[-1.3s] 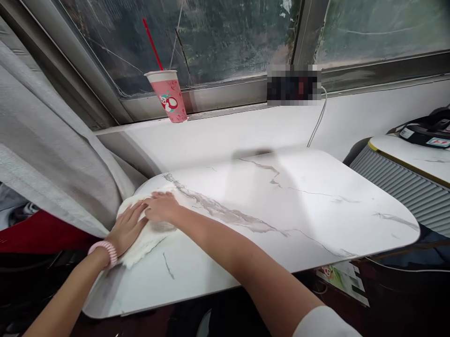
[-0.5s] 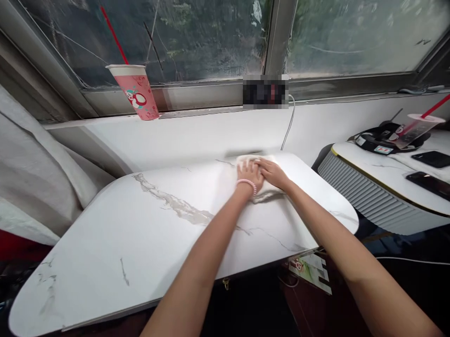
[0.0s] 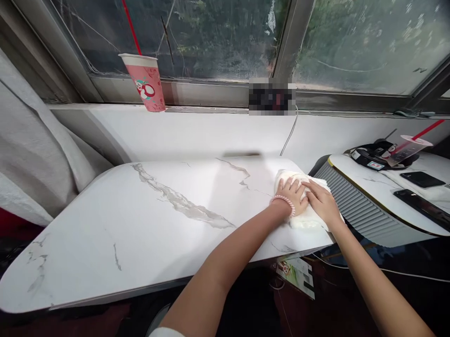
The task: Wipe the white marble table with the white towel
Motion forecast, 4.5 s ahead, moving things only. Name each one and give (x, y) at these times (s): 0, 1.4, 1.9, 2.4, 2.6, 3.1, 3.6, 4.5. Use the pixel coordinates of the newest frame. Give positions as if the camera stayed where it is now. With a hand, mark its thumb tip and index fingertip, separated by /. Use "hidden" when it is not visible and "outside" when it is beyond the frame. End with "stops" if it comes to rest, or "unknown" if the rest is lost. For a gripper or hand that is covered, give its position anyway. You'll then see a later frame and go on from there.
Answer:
white towel: (304, 199) (192, 228) (309, 208) (286, 224) (255, 232) (78, 279) (124, 228) (291, 194)
left hand: (308, 198)/(303, 186) (194, 222)/(188, 206) (309, 203)/(305, 189) (286, 221)/(286, 204) (252, 228)/(255, 208) (57, 283)/(66, 248) (124, 219)/(127, 203) (292, 191)/(288, 180)
right hand: (308, 192)/(300, 184) (185, 219)/(179, 203) (307, 196)/(304, 187) (283, 215)/(286, 202) (248, 222)/(253, 205) (50, 277)/(63, 248) (115, 215)/(119, 203) (292, 186)/(287, 179)

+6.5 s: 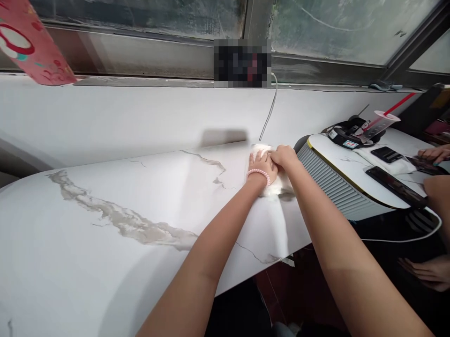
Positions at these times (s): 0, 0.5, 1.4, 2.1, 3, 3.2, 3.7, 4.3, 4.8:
white towel: (271, 170) (251, 158) (135, 187) (66, 195) (277, 167) (276, 166) (217, 170) outside (209, 181)
left hand: (275, 163)/(271, 153) (251, 149)/(247, 141) (121, 180)/(128, 165) (44, 191)/(54, 175) (277, 159)/(275, 151) (274, 160)/(273, 152) (211, 167)/(216, 157) outside (206, 179)/(201, 166)
right hand: (269, 151)/(269, 153) (254, 148)/(250, 141) (122, 178)/(128, 165) (50, 188)/(52, 176) (279, 158)/(275, 152) (278, 159)/(274, 152) (214, 167)/(217, 158) outside (208, 176)/(202, 165)

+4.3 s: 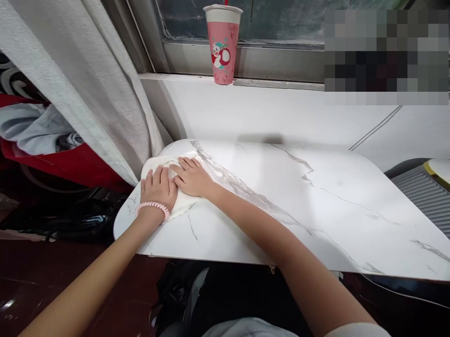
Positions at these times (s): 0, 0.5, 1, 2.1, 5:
white towel: (169, 185) (295, 175) (392, 212) (227, 224) (368, 188)
left hand: (172, 180)/(170, 165) (297, 172)/(290, 159) (388, 207)/(389, 196) (225, 226)/(225, 197) (377, 184)/(372, 167)
right hand: (176, 175)/(172, 165) (297, 170)/(290, 159) (397, 208)/(395, 198) (227, 218)/(223, 197) (375, 177)/(372, 178)

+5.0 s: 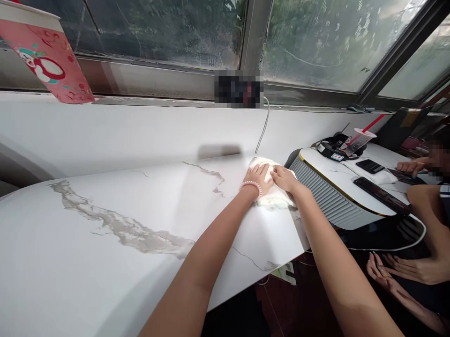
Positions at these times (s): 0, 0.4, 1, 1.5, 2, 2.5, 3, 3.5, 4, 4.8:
white towel: (270, 183) (219, 174) (16, 249) (97, 200) (231, 173) (255, 172) (211, 175) (18, 232) (98, 207) (263, 180)
left hand: (271, 180)/(267, 166) (218, 171)/(215, 162) outside/(21, 254) (89, 190)/(92, 180) (229, 166)/(225, 157) (253, 164)/(251, 157) (205, 171)/(207, 162) outside/(12, 205) (85, 198)/(87, 188) (257, 174)/(258, 167)
right hand: (272, 173)/(272, 174) (221, 167)/(221, 164) outside (92, 186)/(99, 179) (231, 163)/(227, 157) (259, 161)/(253, 157) (208, 166)/(208, 162) outside/(7, 206) (92, 196)/(93, 185) (263, 174)/(261, 167)

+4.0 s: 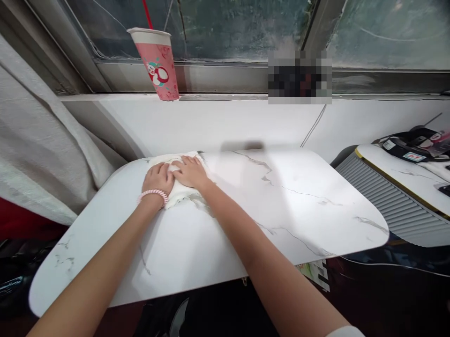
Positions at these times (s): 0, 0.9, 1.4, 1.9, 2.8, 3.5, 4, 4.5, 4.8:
white towel: (176, 179) (312, 173) (196, 190) (131, 227) (345, 210) (91, 267) (237, 230) (360, 217) (304, 231)
left hand: (170, 171)/(169, 164) (306, 166)/(306, 159) (193, 181)/(194, 173) unknown
right hand: (175, 170)/(173, 163) (313, 167)/(311, 160) (195, 180)/(197, 171) (134, 217)/(125, 206) (340, 205)/(340, 194) (72, 265)/(81, 239) (236, 227)/(226, 207) (365, 211)/(361, 199) (301, 224)/(303, 203)

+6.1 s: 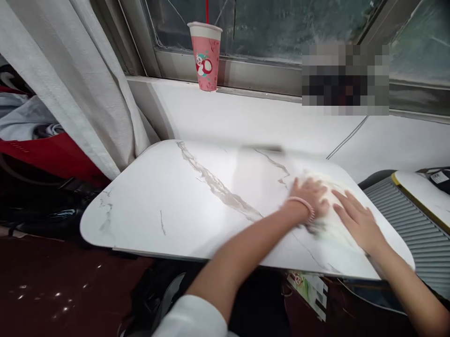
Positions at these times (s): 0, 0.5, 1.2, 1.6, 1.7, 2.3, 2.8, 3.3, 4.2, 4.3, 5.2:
white towel: (330, 208) (311, 188) (138, 177) (237, 160) (266, 162) (340, 183) (243, 160) (164, 157) (343, 187) (341, 186) (142, 187)
left hand: (328, 199)/(325, 186) (309, 182)/(307, 172) (134, 173)/(143, 168) (233, 153)/(235, 149) (264, 157)/(263, 150) (340, 175)/(335, 168) (239, 151)/(239, 145) (163, 150)/(161, 146) (351, 183)/(346, 173) (347, 182)/(341, 171) unknown
right hand: (334, 202)/(330, 190) (305, 179)/(305, 171) (138, 168)/(142, 161) (236, 155)/(237, 147) (268, 159)/(268, 152) (343, 178)/(342, 172) (243, 153)/(244, 146) (169, 153)/(169, 147) (361, 176)/(355, 175) (353, 177)/(351, 174) (151, 176)/(150, 169)

